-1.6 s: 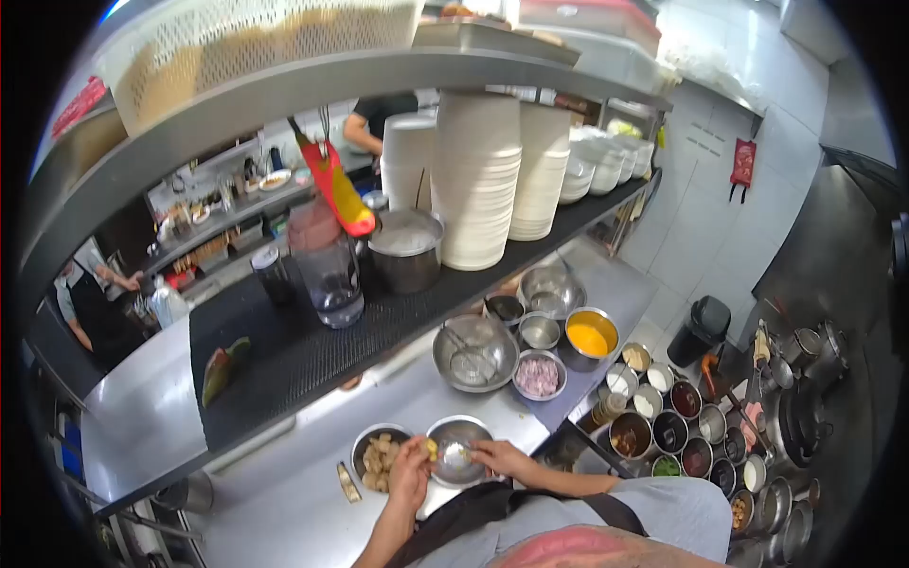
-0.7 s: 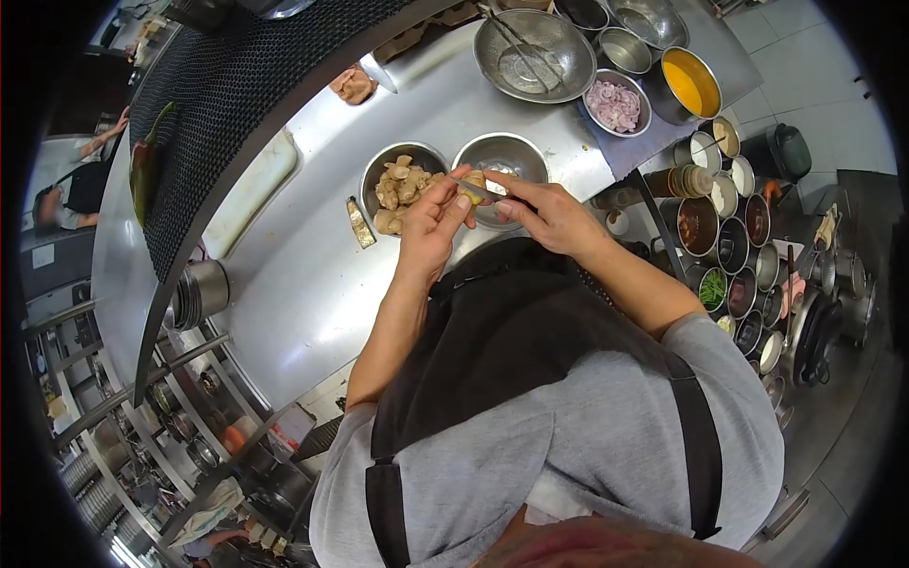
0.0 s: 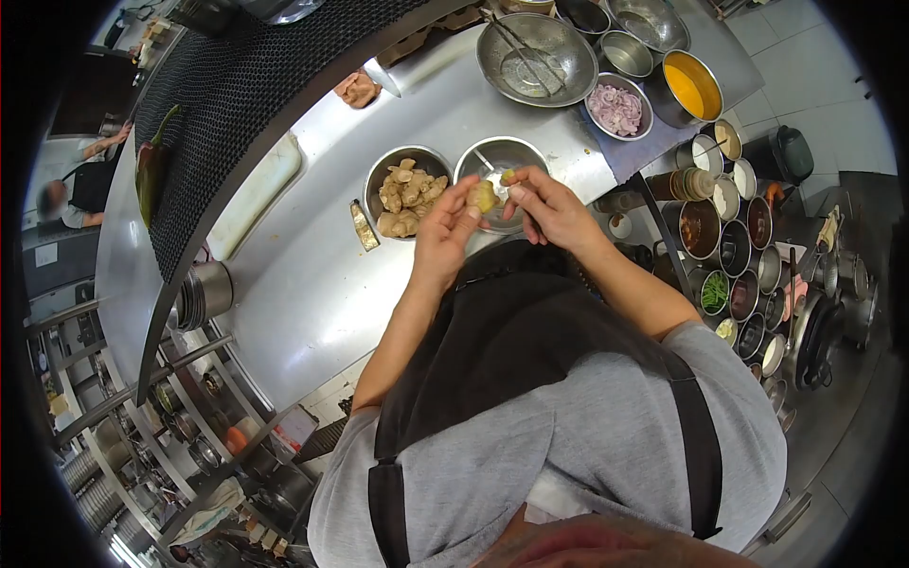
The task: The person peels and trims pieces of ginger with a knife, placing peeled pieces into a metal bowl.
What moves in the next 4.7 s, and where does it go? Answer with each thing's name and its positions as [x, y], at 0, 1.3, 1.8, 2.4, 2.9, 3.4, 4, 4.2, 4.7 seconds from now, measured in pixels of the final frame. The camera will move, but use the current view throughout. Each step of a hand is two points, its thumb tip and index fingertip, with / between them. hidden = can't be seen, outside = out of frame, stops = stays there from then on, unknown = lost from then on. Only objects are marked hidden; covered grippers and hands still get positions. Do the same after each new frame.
small paring knife: [494, 170] [493, 184] [495, 195] [500, 171] [490, 194] [488, 194] [494, 194] [493, 191] [500, 186]
partly peeled yellow ginger piece: [483, 196] [474, 195] [470, 190] [481, 198] [464, 186] [469, 192] [468, 193] [476, 199] [466, 184]
left hand: [479, 208]/[477, 178] [477, 204]/[472, 177] [472, 202]/[467, 172] [484, 211]/[476, 179] [461, 195]/[457, 170] [474, 204]/[460, 178] [468, 205]/[463, 176] [473, 210]/[466, 181] [462, 191]/[458, 167]
right hand: [513, 192]/[505, 188] [511, 205]/[494, 179] [508, 216]/[489, 184] [515, 191]/[501, 177] [508, 212]/[492, 175] [500, 212]/[483, 179] [507, 212]/[489, 179] [501, 206]/[483, 181] [515, 204]/[500, 174]

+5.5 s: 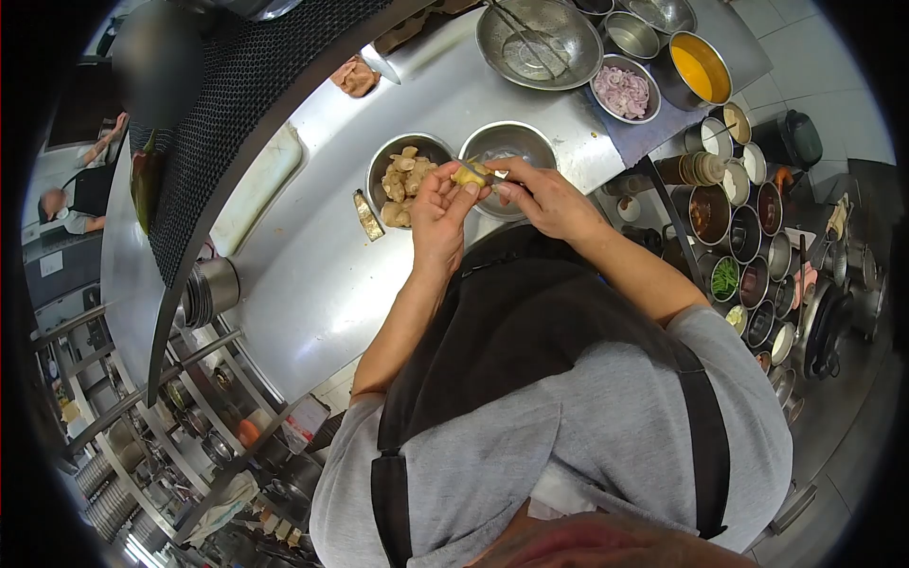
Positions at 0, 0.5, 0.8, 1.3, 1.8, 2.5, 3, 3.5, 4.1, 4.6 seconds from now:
small paring knife: [491, 175] [500, 161] [495, 178] [495, 183] [494, 165] [499, 187] [490, 172] [502, 168] [490, 201] [488, 202]
partly peeled yellow ginger piece: [469, 177] [473, 180] [463, 175] [469, 179] [469, 178] [464, 172] [486, 191] [443, 178] [458, 171] [466, 172]
left hand: [471, 185]/[463, 162] [475, 194]/[465, 164] [464, 185]/[455, 157] [475, 191]/[464, 161] [465, 191]/[455, 159] [453, 177]/[457, 155] [473, 193]/[477, 170] [436, 177]/[439, 155] [443, 176]/[445, 158] [453, 177]/[458, 158]
right hand: [503, 189]/[492, 168] [516, 174]/[511, 173] [511, 199]/[497, 168] [508, 199]/[493, 177] [512, 185]/[499, 169] [514, 206]/[492, 170] [506, 186]/[489, 158] [524, 188]/[503, 163] [504, 211]/[488, 176] [505, 213]/[490, 175]

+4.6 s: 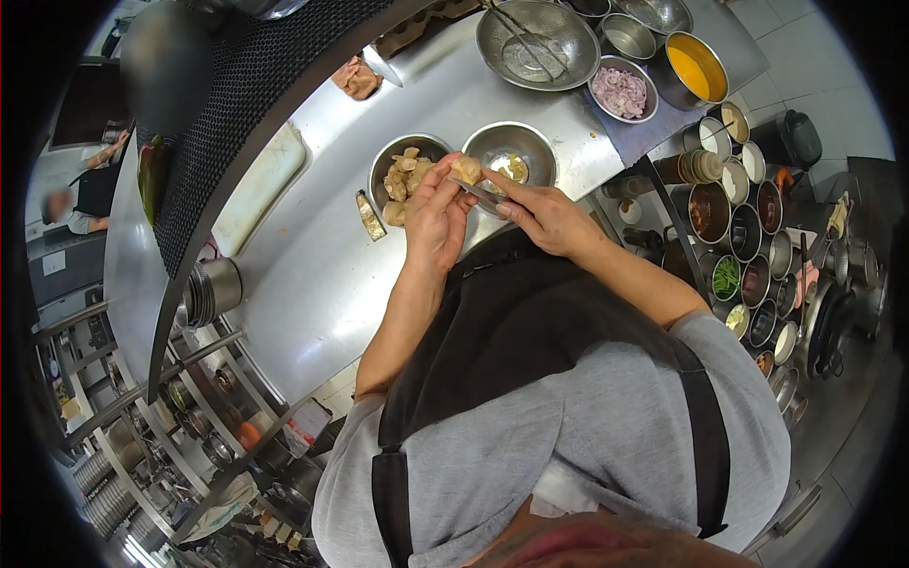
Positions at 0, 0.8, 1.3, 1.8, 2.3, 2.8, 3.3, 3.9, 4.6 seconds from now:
small paring knife: [487, 197] [468, 175] [482, 178] [497, 179] [486, 179] [500, 171] [502, 185] [496, 166] [514, 167]
partly peeled yellow ginger piece: [466, 169] [474, 182] [467, 177] [471, 174] [474, 185] [470, 175] [470, 171] [486, 180] [461, 171]
left hand: [453, 173]/[458, 155] [462, 181]/[458, 170] [454, 175]/[460, 157] [470, 184]/[464, 155] [478, 191]/[471, 169] [476, 188]/[466, 159] [477, 184]/[464, 157] [490, 193]/[478, 169] [464, 178]/[456, 158]
right hand: [504, 208]/[489, 171] [491, 190]/[473, 161] [497, 193]/[479, 162] [514, 200]/[499, 167] [503, 196]/[486, 167] [519, 192]/[503, 165] [515, 200]/[499, 165] [510, 183]/[497, 162] [520, 179]/[511, 159]

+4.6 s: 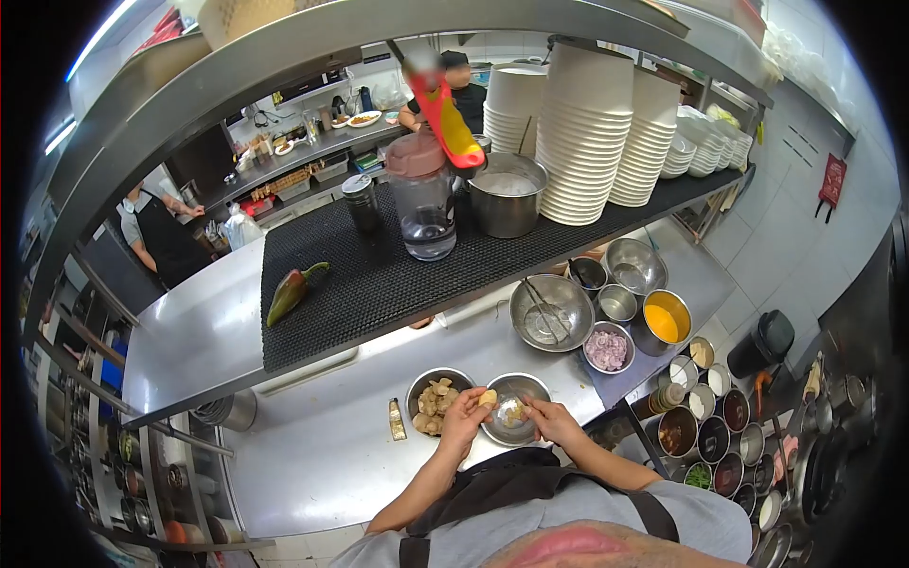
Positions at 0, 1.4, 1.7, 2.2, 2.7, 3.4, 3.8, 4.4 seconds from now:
small paring knife: [523, 403] [501, 402] [500, 408] [504, 405] [508, 404] [511, 408] [512, 406] [512, 399]
right hand: [526, 411]/[521, 397] [510, 416]/[503, 387] [510, 418]/[504, 390] [510, 419]/[505, 393] [515, 416]/[507, 387] [522, 420]/[516, 394] stops

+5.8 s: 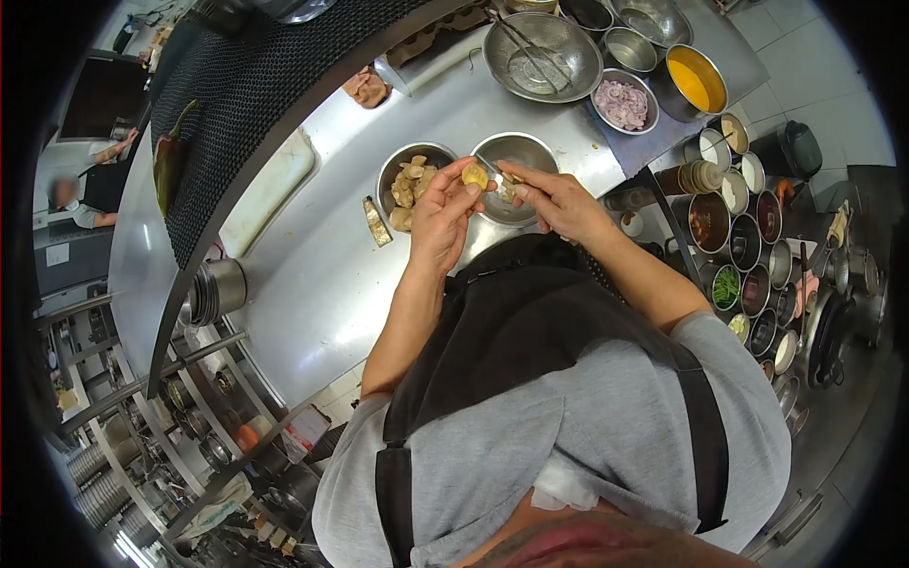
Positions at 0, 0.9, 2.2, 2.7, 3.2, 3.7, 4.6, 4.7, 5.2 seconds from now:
small paring knife: [500, 173] [490, 184] [550, 183] [539, 185] [539, 195] [537, 199] [543, 188] [541, 186] [525, 165]
partly peeled yellow ginger piece: [474, 176] [478, 186] [401, 159] [385, 172] hidden hidden hidden hidden hidden
left hand: [474, 186]/[475, 160] [488, 199]/[479, 175] [407, 165]/[400, 151] [392, 170]/[386, 166] [382, 190]/[385, 193] [400, 193]/[396, 183] [234, 251]/[230, 239] [210, 268]/[209, 260] [196, 302]/[201, 303]
right hand: [519, 191]/[503, 170] [503, 197]/[493, 180] [551, 200]/[549, 175] [544, 203]/[542, 176] [540, 209]/[537, 185] [538, 211]/[539, 188] [538, 202]/[534, 176] [537, 202]/[534, 177] [524, 182]/[520, 158]

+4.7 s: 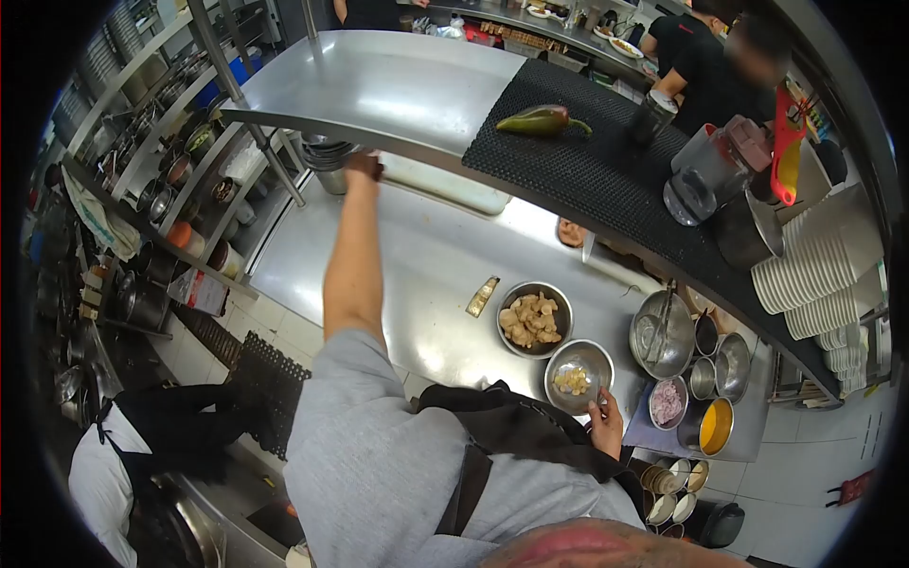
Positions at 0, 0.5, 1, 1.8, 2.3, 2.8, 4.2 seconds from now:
small paring knife: [601, 399] [606, 380] [591, 369] [607, 415] [618, 412] [631, 407] [621, 392]
steel bowl: hidden hidden [486, 235] [590, 287] stops
left hand: [375, 151]/[380, 147] [334, 145]/[334, 150] [459, 242]/[452, 245] [591, 273]/[585, 263] [608, 294]/[606, 282] [627, 289]/[626, 281] [596, 340]/[588, 338]
right hand: [591, 405]/[601, 390] [597, 388]/[606, 374] [583, 384]/[592, 368] [602, 421]/[611, 411] [614, 422]/[619, 412] [629, 415]/[634, 407] [617, 406]/[621, 395]

